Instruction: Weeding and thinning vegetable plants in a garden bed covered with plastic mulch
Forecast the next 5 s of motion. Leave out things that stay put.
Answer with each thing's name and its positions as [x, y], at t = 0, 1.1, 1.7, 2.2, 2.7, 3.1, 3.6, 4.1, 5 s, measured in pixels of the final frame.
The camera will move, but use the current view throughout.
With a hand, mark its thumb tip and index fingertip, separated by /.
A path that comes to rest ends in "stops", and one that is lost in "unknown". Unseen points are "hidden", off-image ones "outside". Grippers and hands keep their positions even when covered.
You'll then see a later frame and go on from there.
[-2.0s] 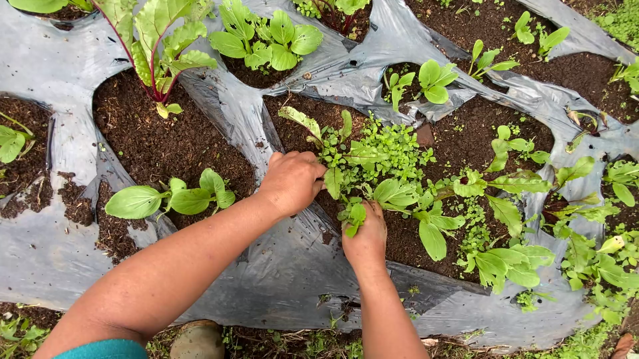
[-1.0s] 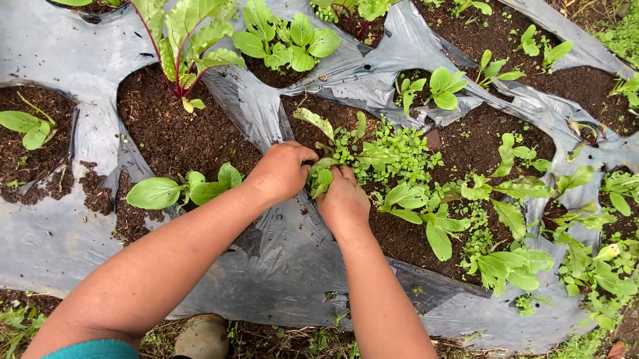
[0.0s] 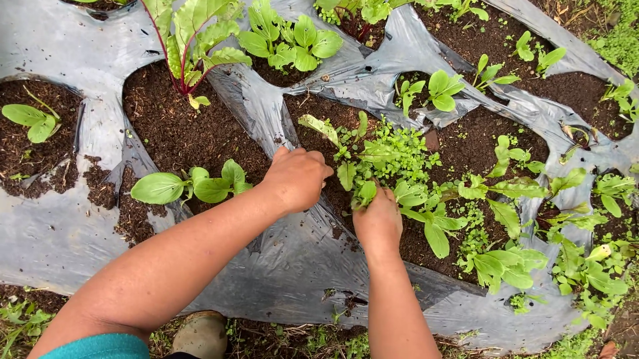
bunch of leafy green weeds: [364, 194] [349, 158] [381, 173] [387, 171] [351, 229] stops
left hand: [322, 184]/[326, 179] [319, 165]/[338, 140] [318, 160]/[339, 129] [318, 154]/[336, 122] [328, 149]/[342, 119] [338, 149]/[355, 119] [323, 152]/[345, 127] [300, 146]/[321, 138] [322, 157]/[334, 108]
right hand: [360, 203]/[369, 195] [345, 173]/[353, 161] [369, 182]/[371, 198] [374, 182]/[374, 181] [359, 179]/[363, 170] [353, 160]/[352, 156] [345, 169]/[341, 166] [347, 163]/[342, 157] [352, 151]/[352, 133]

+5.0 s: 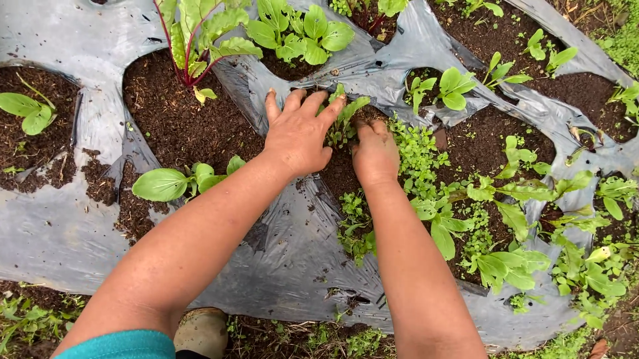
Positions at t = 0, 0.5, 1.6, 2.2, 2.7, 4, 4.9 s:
bunch of leafy green weeds: [355, 227] [355, 227] [355, 227] [355, 227] [355, 227] [355, 227] [342, 172]
left hand: [328, 152]/[341, 102] [322, 157]/[325, 156] [304, 146]/[311, 149] [302, 139]/[307, 146] [303, 141]/[310, 147] [322, 161]/[328, 162] [304, 149]/[314, 114]
right hand: [357, 146]/[357, 127] [358, 145]/[357, 137] [361, 146]/[357, 135] [351, 167]/[343, 150] [354, 158]/[343, 154] [367, 259]/[367, 204] [345, 189]/[343, 172]

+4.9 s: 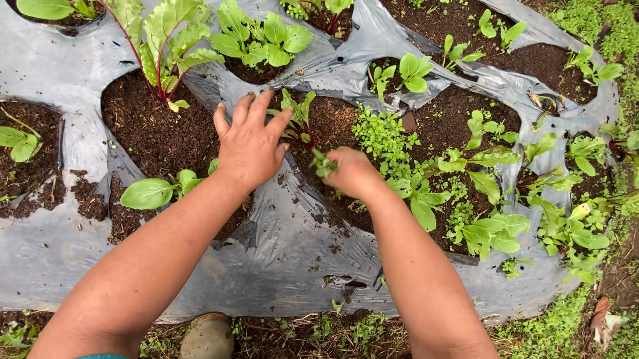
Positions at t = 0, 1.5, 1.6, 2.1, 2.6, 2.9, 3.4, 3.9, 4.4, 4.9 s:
bunch of leafy green weeds: [323, 165] [335, 170] [336, 175] [326, 142] [364, 137] [328, 156] [412, 289] [460, 195] [421, 187] [415, 196]
small beet seedling with narrow leaves: [297, 115] [327, 178] [323, 176] [329, 180] [319, 143] [311, 121] [325, 146] [302, 156] stops
left hand: [283, 147]/[287, 113] [296, 145]/[307, 145] [293, 144]/[304, 138] [301, 180]/[321, 152] [313, 149]/[316, 148] [310, 128]/[311, 121] [333, 148]/[329, 116] [413, 250]/[422, 239] [399, 212]/[394, 192] [395, 212]/[390, 189]
right hand: [328, 181]/[324, 165] [348, 170]/[338, 174] [348, 171]/[337, 175] [343, 139]/[328, 137] [366, 149]/[363, 136] [332, 167]/[330, 152] [409, 306]/[395, 286] [455, 208]/[455, 190] [432, 183]/[418, 181] [425, 198]/[412, 186]

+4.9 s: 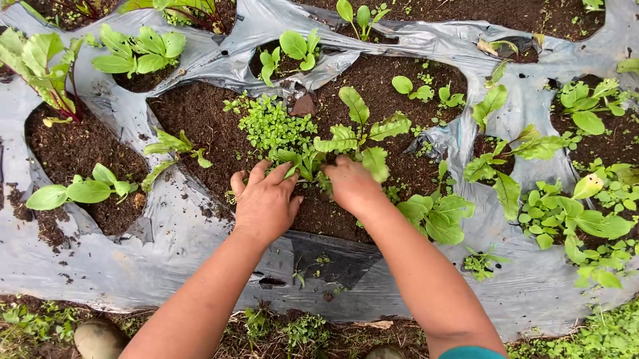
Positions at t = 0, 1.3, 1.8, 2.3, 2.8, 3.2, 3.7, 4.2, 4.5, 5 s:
bunch of leafy green weeds: [323, 182] [317, 192] [320, 212] [387, 175] [412, 156] [399, 167] [383, 182] [362, 164] [352, 171] [352, 189]
left hand: [298, 201]/[295, 177] [283, 188]/[298, 170] [295, 217]/[301, 192] [331, 244]/[335, 222] [336, 258]/[339, 233] [339, 258]/[342, 233] [335, 258]/[337, 233] [336, 259]/[337, 233] [335, 261]/[336, 234] [330, 257]/[330, 230]
right hand: [338, 184]/[327, 172] [330, 199]/[323, 190] [334, 213]/[322, 202] [387, 184]/[391, 165] [405, 168]/[402, 160] [367, 174]/[382, 167] [374, 189]/[389, 175] [361, 170]/[379, 163] [358, 176]/[363, 167] [361, 196]/[360, 175]

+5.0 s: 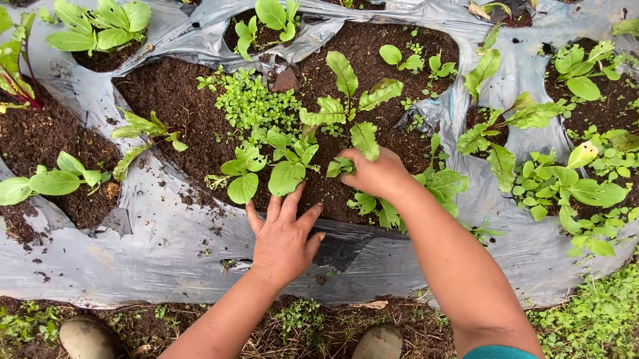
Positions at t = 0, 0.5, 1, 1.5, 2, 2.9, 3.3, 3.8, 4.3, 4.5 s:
bunch of leafy green weeds: [340, 167] [316, 193] [313, 197] hidden hidden hidden hidden hidden hidden hidden
small tuft of weed sprouts: hidden hidden hidden hidden [337, 134] [393, 107] [372, 114] [344, 123] [343, 125] [359, 122]
left hand: [319, 238]/[319, 210] [307, 226]/[303, 199] [296, 223]/[290, 191] [287, 212]/[292, 187] [299, 213]/[300, 187] [315, 120]/[315, 108] [325, 117]/[320, 106] [315, 118]/[309, 121] [308, 124]/[310, 122] [309, 131]/[309, 120]
right hand: [349, 174]/[348, 152] [327, 199]/[321, 184] [323, 205]/[319, 189] [351, 175]/[342, 175] [347, 131]/[344, 118] [402, 116]/[399, 110] [364, 86]/[354, 87] [359, 135]/[356, 126] [352, 138]/[349, 133] [369, 131]/[366, 129]

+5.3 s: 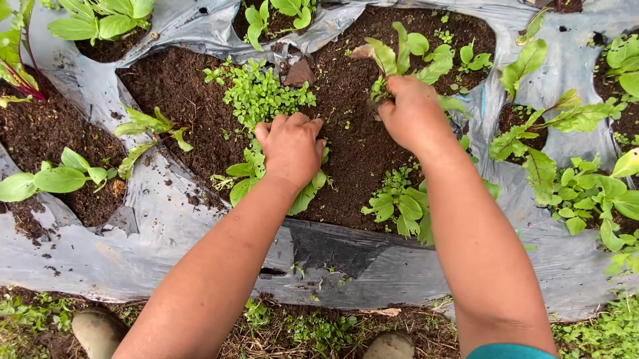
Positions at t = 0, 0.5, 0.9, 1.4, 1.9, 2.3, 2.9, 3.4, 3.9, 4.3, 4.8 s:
small tuft of weed sprouts: [379, 92] [341, 108] [340, 109] [321, 126] [298, 124] [323, 118] [309, 132] [321, 122] [311, 125] [314, 127] [317, 123]
left hand: [321, 143]/[318, 125] [322, 158]/[316, 137] [310, 175]/[308, 156] [298, 190]/[296, 172] [316, 223]/[313, 190] [299, 233]/[307, 195] [297, 246]/[311, 200] [296, 236]/[311, 193] [262, 161]/[268, 143] [272, 228]/[273, 184] [263, 168]/[266, 155]
right hand: [396, 98]/[389, 95] [356, 112]/[351, 110] [352, 113]/[345, 103] [334, 126]/[328, 126] [316, 137]/[305, 124] [330, 125]/[330, 118] [318, 149]/[314, 131] [323, 135]/[328, 130] [314, 138]/[314, 129] [320, 139]/[320, 130] [316, 136]/[324, 130]

